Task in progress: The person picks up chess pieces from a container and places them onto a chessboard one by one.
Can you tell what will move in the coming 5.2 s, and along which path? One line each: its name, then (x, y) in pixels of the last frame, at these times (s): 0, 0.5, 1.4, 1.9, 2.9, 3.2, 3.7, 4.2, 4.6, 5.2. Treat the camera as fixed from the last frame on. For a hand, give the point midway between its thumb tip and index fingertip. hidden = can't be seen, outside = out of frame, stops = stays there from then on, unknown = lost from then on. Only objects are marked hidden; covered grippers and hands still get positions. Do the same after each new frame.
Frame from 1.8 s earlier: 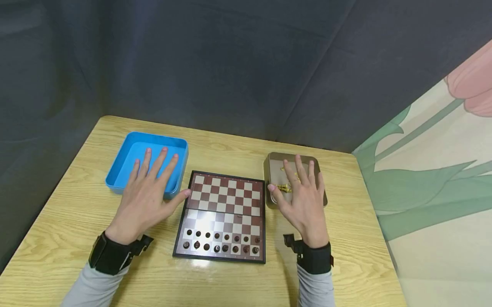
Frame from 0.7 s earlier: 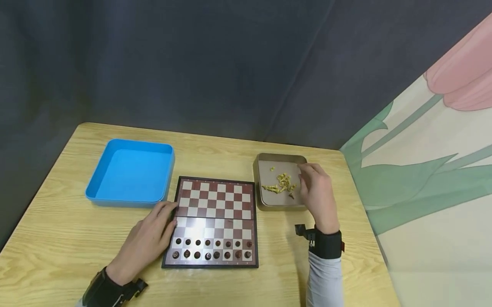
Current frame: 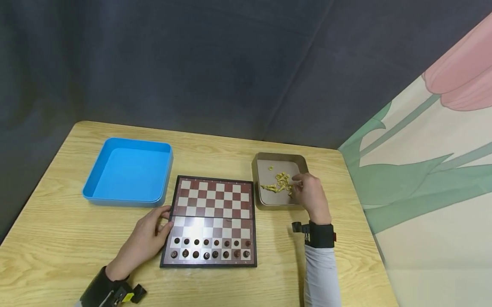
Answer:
gold chess rook: (292, 183) (291, 183) (289, 177) (272, 176) (246, 186) stops
right hand: (300, 183) (299, 186) (295, 177) (279, 176) (254, 184) (253, 185) (251, 187) (251, 188) (251, 187) (273, 179)

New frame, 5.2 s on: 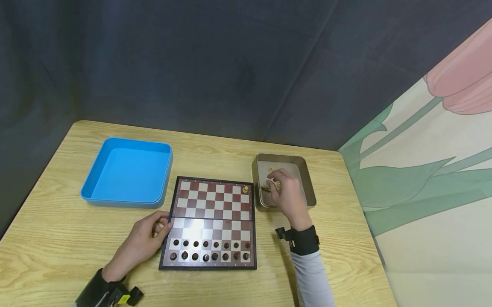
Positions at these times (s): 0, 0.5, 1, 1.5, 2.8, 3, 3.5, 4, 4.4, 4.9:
gold chess pawn: hidden hidden (290, 196) (290, 197) (287, 183) (284, 181) (276, 182) (265, 186) (256, 189) (247, 197)
right hand: (273, 181) (291, 184) (296, 192) (296, 197) (293, 183) (290, 183) (283, 182) (272, 186) (262, 190) (253, 196)

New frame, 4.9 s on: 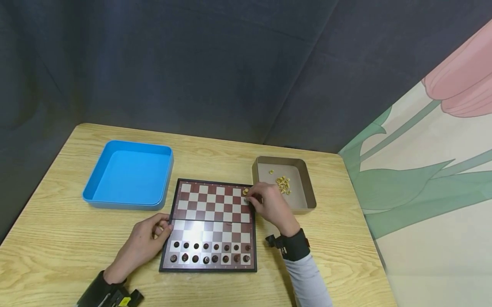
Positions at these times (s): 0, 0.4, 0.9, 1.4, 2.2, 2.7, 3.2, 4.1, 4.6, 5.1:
gold chess knight: (287, 181) (287, 181) (287, 181) (287, 181) (287, 182) (288, 182) (287, 183) (285, 178) (263, 176) (251, 178)
right hand: (253, 198) (251, 199) (251, 200) (254, 196) (290, 184) (293, 186) (293, 185) (291, 179) (270, 174) (257, 177)

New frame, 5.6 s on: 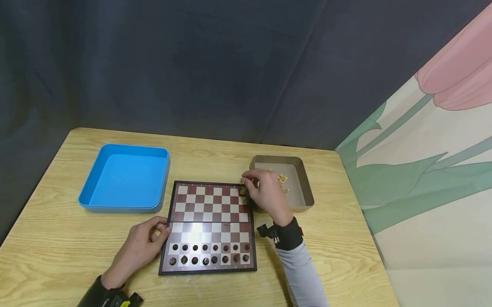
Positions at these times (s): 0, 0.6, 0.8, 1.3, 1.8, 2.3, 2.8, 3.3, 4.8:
gold chess knight: (242, 181) (236, 189) stops
right hand: (249, 178) (243, 184) (242, 186) (241, 188) (239, 189) (240, 188) (248, 182) (270, 176) (293, 191)

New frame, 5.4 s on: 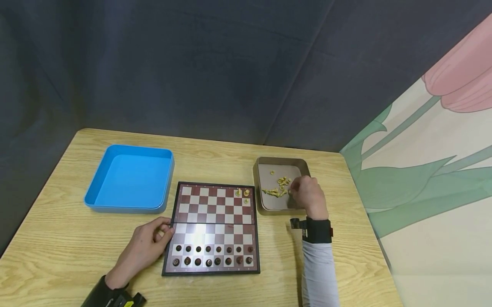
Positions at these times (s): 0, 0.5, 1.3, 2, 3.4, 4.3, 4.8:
gold chess pawn: (291, 192) (289, 182) (260, 185) (243, 193) (238, 201) stops
right hand: (297, 191) (295, 182) (266, 185) (250, 192) (243, 199) (242, 200) (250, 194)

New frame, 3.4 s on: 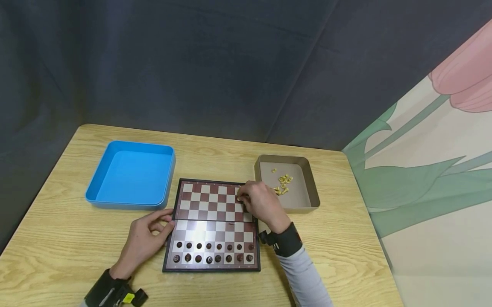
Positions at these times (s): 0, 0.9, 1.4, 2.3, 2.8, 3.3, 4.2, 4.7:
right hand: (245, 197) (243, 198) (251, 192) (283, 180) (292, 181) (287, 194) (290, 195) (295, 195)

